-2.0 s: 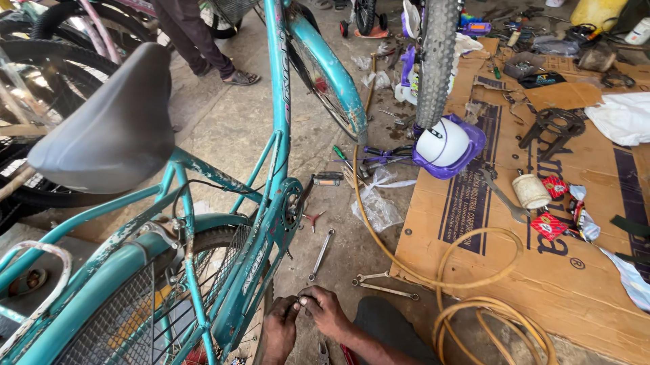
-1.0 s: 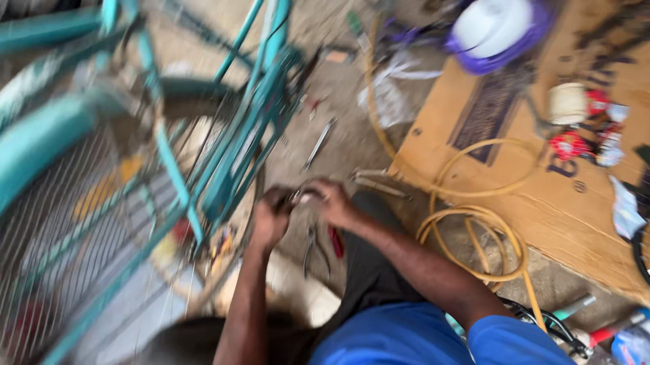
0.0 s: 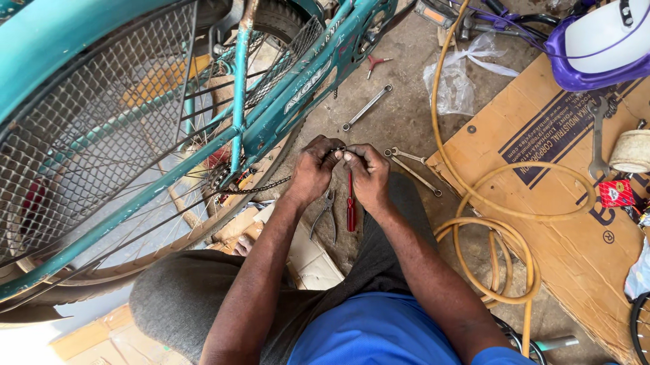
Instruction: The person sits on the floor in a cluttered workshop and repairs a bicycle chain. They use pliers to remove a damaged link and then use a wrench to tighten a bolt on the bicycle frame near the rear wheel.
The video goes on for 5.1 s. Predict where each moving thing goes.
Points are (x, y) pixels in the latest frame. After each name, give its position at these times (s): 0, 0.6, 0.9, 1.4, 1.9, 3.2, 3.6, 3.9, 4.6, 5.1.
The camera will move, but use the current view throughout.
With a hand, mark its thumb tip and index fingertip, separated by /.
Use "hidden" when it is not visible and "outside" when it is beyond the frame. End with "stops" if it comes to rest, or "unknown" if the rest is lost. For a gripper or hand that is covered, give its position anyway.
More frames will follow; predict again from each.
bicycle chain: (268, 187) (270, 193) (266, 192) (270, 182) (270, 173) (262, 192) (267, 187) (266, 189) (274, 180) (273, 186)
left hand: (341, 152)/(343, 148) (338, 162)/(343, 155) (330, 155)/(333, 148) (335, 152)/(337, 142) (343, 154)/(346, 142) (327, 150)/(326, 144) (332, 152)/(331, 147) (321, 153)/(319, 150) (333, 144)/(332, 142) (331, 151)/(329, 149)
right hand: (346, 154)/(346, 152) (349, 159)/(346, 154) (341, 161)/(340, 150) (349, 152)/(346, 145) (353, 155)/(349, 153) (338, 137)/(337, 134) (341, 135)/(341, 132) (346, 136)/(344, 133) (337, 134)/(334, 137) (337, 123)/(336, 121)

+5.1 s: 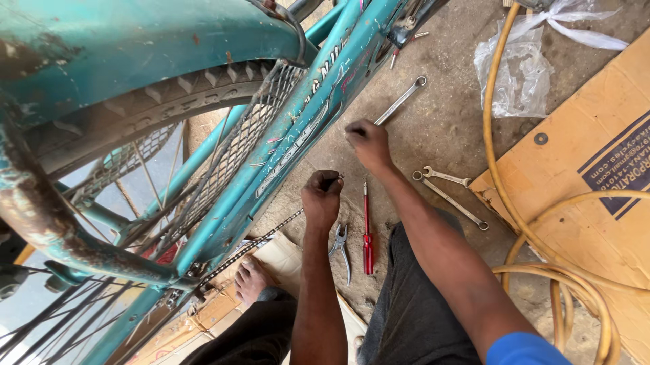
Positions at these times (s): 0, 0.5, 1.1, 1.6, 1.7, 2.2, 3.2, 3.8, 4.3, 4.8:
left hand: (340, 179)/(338, 175) (326, 176)/(321, 170) (346, 117)/(339, 113) (327, 133)/(332, 125) (328, 134)/(333, 125) (324, 136)/(324, 129) (291, 140)/(324, 128) (292, 140)/(323, 126) (296, 143)/(325, 127) (289, 144)/(322, 126)
right hand: (347, 135)/(346, 131) (341, 130)/(346, 128) (376, 164)/(368, 151) (367, 145)/(364, 138) (364, 146)/(362, 138) (354, 148)/(351, 140) (328, 162)/(325, 157) (341, 163)/(333, 156) (336, 163)/(333, 159) (336, 167)/(333, 161)

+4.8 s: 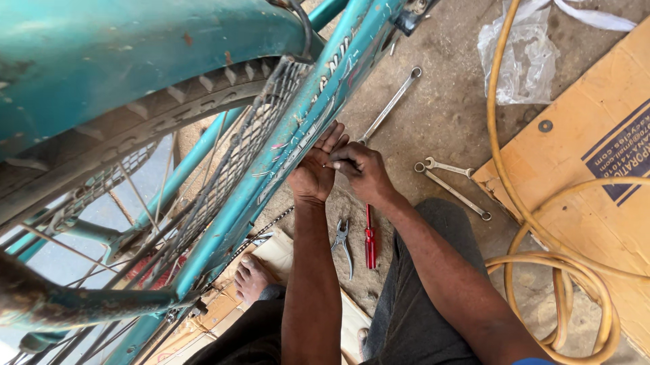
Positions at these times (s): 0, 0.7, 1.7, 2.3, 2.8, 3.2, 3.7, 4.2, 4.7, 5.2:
bicycle chain: (267, 226) (267, 227) (270, 224) (269, 225) (271, 222) (277, 217) stops
left hand: (287, 141)/(321, 120) (287, 141)/(320, 121) (304, 141)/(325, 125) (320, 131)/(325, 130) (324, 126)/(330, 131) (320, 123)/(327, 121) (331, 121)/(334, 119) (329, 117)/(333, 115) (332, 122)/(335, 119) (339, 116)/(340, 114)
right hand: (337, 163)/(334, 158) (335, 166)/(331, 163) (333, 171)/(332, 168) (344, 139)/(343, 130) (345, 134)/(344, 126) (342, 114)/(343, 109) (341, 113)/(338, 110) (340, 115)/(339, 116) (342, 117)/(339, 114) (346, 120)/(345, 116)

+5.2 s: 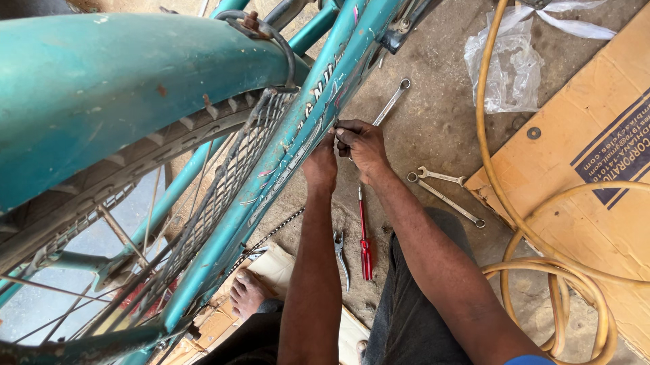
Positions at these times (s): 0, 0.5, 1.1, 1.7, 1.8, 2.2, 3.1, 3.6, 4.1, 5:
bicycle chain: (275, 230) (266, 240) (269, 238) (269, 236) (271, 236) (265, 240) (272, 239) stops
metal pliers: (339, 253) (339, 253) (339, 253) (339, 253) (339, 253) (339, 253) (339, 253) (339, 253) (339, 253) (327, 231)
left hand: (330, 130)/(332, 127) (333, 130)/(336, 128) (331, 133)/(335, 128) (324, 146)/(327, 137) (325, 156)/(329, 147) (320, 210)/(324, 200) outside outside outside outside
right hand: (338, 134)/(337, 130) (341, 132)/(338, 131) (355, 150)/(353, 145) (358, 153)/(355, 147) (359, 158)/(353, 149) (386, 182)/(347, 177) (295, 307)/(243, 323) (330, 222)/(325, 225) (282, 287)/(280, 270) (325, 240)/(330, 214)

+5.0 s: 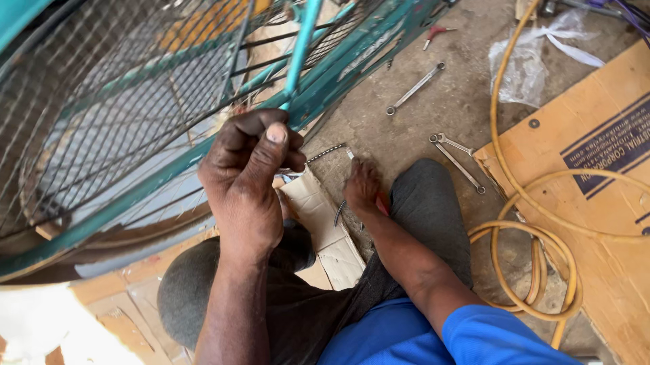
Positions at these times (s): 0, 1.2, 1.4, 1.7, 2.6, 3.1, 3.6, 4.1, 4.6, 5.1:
metal pliers: (348, 182) (408, 113) (405, 109) (422, 133) (437, 197) (437, 201) (438, 205) hidden hidden hidden
red-handled screwdriver: (382, 204) (409, 149) (412, 147) (418, 144) hidden hidden hidden hidden (414, 354) hidden
long silver ring wrench: (415, 88) (415, 88) (414, 93) (423, 116) (452, 192) (450, 189) (448, 187) (447, 188) (422, 261) hidden
left hand: (276, 129)/(282, 121) (364, 141)/(362, 134) (359, 149)/(355, 144) (360, 152)/(357, 147) (325, 203)/(317, 189) (342, 227)/(337, 212) (400, 162)/(395, 133) (387, 269)/(383, 250) (358, 364)/(346, 353) unknown
right hand: (348, 183)/(358, 161) (407, 97)/(424, 102) (407, 95)/(426, 99) (442, 102)/(439, 103) (430, 197)/(441, 199) (434, 198)/(446, 201) (431, 201)/(447, 202) (432, 202)/(445, 203) (387, 257)/(389, 259) unknown

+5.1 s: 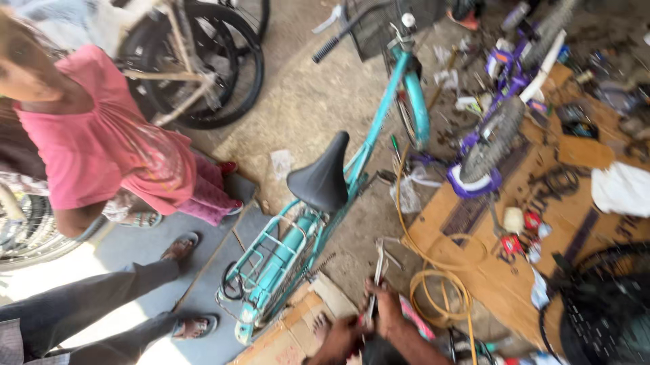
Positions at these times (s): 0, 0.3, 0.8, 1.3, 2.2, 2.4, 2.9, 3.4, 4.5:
metal pliers: hidden hidden hidden hidden hidden hidden (342, 195) (316, 240) hidden
red-handled screwdriver: (370, 309) (383, 257) (374, 183) (336, 175) (339, 179) (348, 184) (332, 192) (310, 239) (286, 295)
long silver ring wrench: (377, 279) (387, 239) (360, 160) (310, 163) (311, 160) (316, 163) (312, 177) (289, 215) (275, 263)
left hand: (371, 323)/(368, 330) (379, 279)/(373, 280) (338, 230)/(344, 236) (323, 295)/(329, 293) (329, 291)/(339, 288) (328, 277)/(338, 275) (352, 203)/(358, 208) (312, 256)/(323, 254) outside/(211, 359)
right hand: (367, 281)/(368, 283) (383, 239)/(380, 241) (356, 163)/(354, 164) (300, 171)/(305, 169) (308, 170)/(310, 167) (315, 174)/(316, 172) (310, 180)/(308, 186) (289, 224)/(286, 226) (261, 265)/(264, 267)

